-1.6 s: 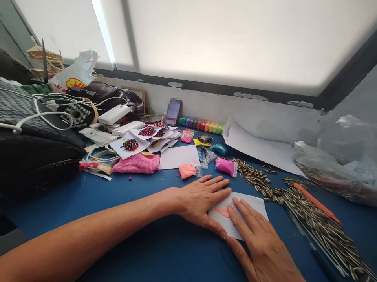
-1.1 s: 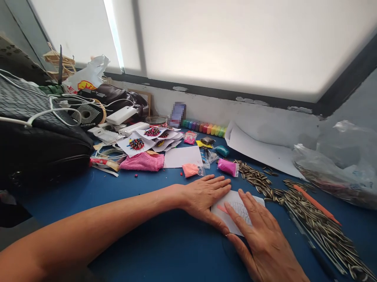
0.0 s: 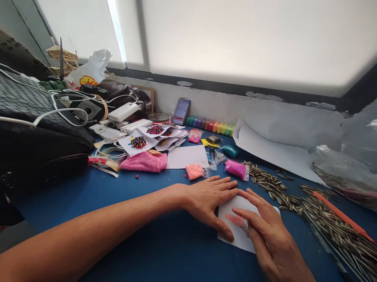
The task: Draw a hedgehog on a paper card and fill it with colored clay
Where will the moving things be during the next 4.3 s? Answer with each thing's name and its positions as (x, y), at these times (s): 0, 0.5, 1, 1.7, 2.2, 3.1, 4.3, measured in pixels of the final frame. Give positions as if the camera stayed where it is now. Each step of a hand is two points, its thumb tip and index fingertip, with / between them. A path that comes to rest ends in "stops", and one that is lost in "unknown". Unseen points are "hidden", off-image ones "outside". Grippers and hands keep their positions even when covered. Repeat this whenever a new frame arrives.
right hand: (244, 221)/(230, 211) (241, 222)/(225, 217) (239, 221)/(224, 218) (241, 224)/(225, 217) (247, 227)/(229, 216) (241, 227)/(226, 217) (243, 222)/(230, 202)

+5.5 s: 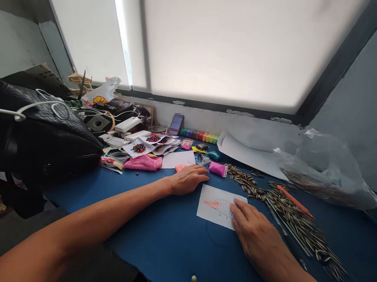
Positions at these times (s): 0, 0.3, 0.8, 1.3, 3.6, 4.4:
yellow clay in clear plastic bag: (199, 150) (199, 150) (199, 150) (199, 150) hidden (232, 177)
right hand: (235, 218)/(229, 206) (235, 218)/(228, 206) (231, 214)/(227, 204) (233, 215)/(227, 204) (231, 220)/(226, 206) (240, 181)/(231, 185)

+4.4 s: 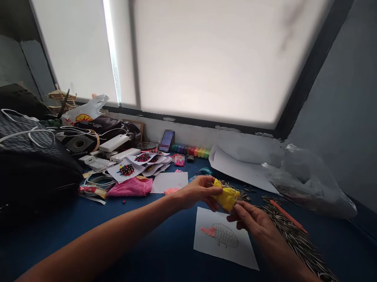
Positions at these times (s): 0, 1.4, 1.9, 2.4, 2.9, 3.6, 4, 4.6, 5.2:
yellow clay in clear plastic bag: (226, 197) (223, 208) (227, 208) (223, 211) (223, 212) (220, 213) (218, 214) (218, 209) (222, 219)
left hand: (226, 188)/(223, 189) (229, 202)/(223, 203) (230, 203)/(228, 201) (227, 201)/(222, 204) (227, 202)/(222, 206) (230, 201)/(223, 209) (231, 205)/(220, 211) (227, 196)/(217, 203) (233, 209)/(224, 215)
right hand: (235, 201)/(226, 206) (229, 211)/(230, 229) (234, 209)/(234, 227) (230, 215)/(235, 222) (230, 217)/(229, 212) (230, 221)/(223, 213) (227, 223)/(221, 213) (232, 213)/(237, 211) (231, 214)/(228, 221)

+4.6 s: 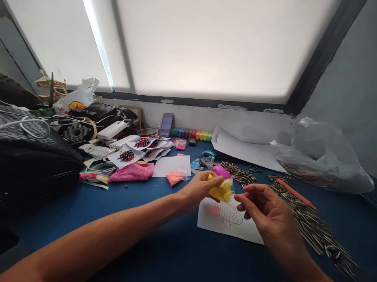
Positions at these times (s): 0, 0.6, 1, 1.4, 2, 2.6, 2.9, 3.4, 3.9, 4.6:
yellow clay in clear plastic bag: (221, 190) (226, 201) (225, 202) (226, 203) (223, 195) (226, 193) (226, 196) (229, 193) (228, 192) (231, 198)
left hand: (231, 177)/(220, 185) (238, 190)/(227, 196) (238, 193)/(227, 197) (237, 195)/(229, 199) (233, 179)/(226, 188) (233, 183)/(228, 184) (238, 188)/(235, 191) (235, 185)/(233, 184) (232, 180)/(229, 192) (235, 181)/(230, 195)
right hand: (237, 194)/(242, 192) (235, 195)/(232, 202) (233, 200)/(232, 204) (235, 196)/(234, 209) (236, 199)/(228, 193) (236, 193)/(231, 196) (231, 198)/(226, 195) (233, 197)/(229, 191) (239, 193)/(232, 191) (225, 203)/(223, 198)

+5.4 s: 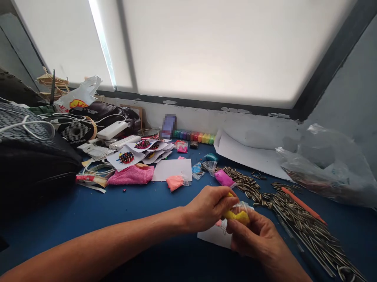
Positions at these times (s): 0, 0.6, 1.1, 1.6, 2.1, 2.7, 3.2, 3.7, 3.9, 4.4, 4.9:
yellow clay in clear plastic bag: (237, 213) (236, 215) (236, 198) (234, 207) (236, 205) (233, 205) (236, 185) (234, 183) (235, 185) (235, 187) (234, 189)
left hand: (239, 198)/(236, 208) (240, 200)/(241, 207) (236, 184)/(233, 195) (239, 191)/(233, 200) (235, 192)/(234, 196) (235, 199)/(239, 196) (239, 196)/(232, 203) (231, 179)/(224, 193) (233, 180)/(225, 194) (243, 195)/(235, 203) (241, 199)/(237, 206)
right hand: (225, 215)/(225, 225) (227, 216)/(224, 230) (251, 198)/(244, 206) (243, 205)/(237, 214) (245, 201)/(236, 208) (241, 207)/(235, 214) (250, 202)/(245, 196) (244, 206)/(236, 198) (245, 208)/(237, 199) (243, 211)/(242, 211) (242, 208)/(238, 207)

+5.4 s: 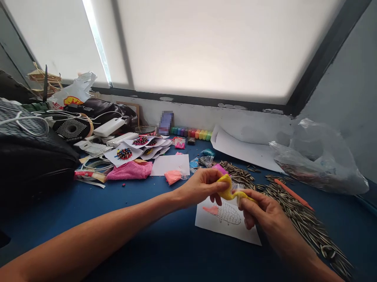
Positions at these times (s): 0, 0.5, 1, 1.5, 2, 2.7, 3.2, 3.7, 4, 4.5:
yellow clay in clear plastic bag: (227, 187) (225, 185) (226, 188) (226, 187) (227, 193) (227, 194) (224, 197) (220, 183) (219, 181) (228, 184)
small piece of yellow clay: hidden (252, 202) (255, 205) (255, 205) (250, 210) (253, 211) (246, 216) (269, 197) (255, 198) (249, 197)
left hand: (236, 183)/(228, 188) (232, 179)/(225, 184) (237, 186)/(228, 188) (241, 190)/(229, 192) (243, 200)/(231, 197) (242, 196)/(232, 197) (243, 206)/(226, 202) (229, 183)/(225, 182) (223, 186)/(224, 178) (236, 186)/(228, 183)
right hand: (237, 196)/(238, 209) (236, 200)/(232, 200) (234, 202)/(233, 205) (234, 202)/(232, 191) (232, 204)/(227, 204) (234, 203)/(232, 210) (229, 207)/(223, 210) (251, 188)/(246, 189) (253, 191)/(248, 193) (246, 188)/(249, 205)

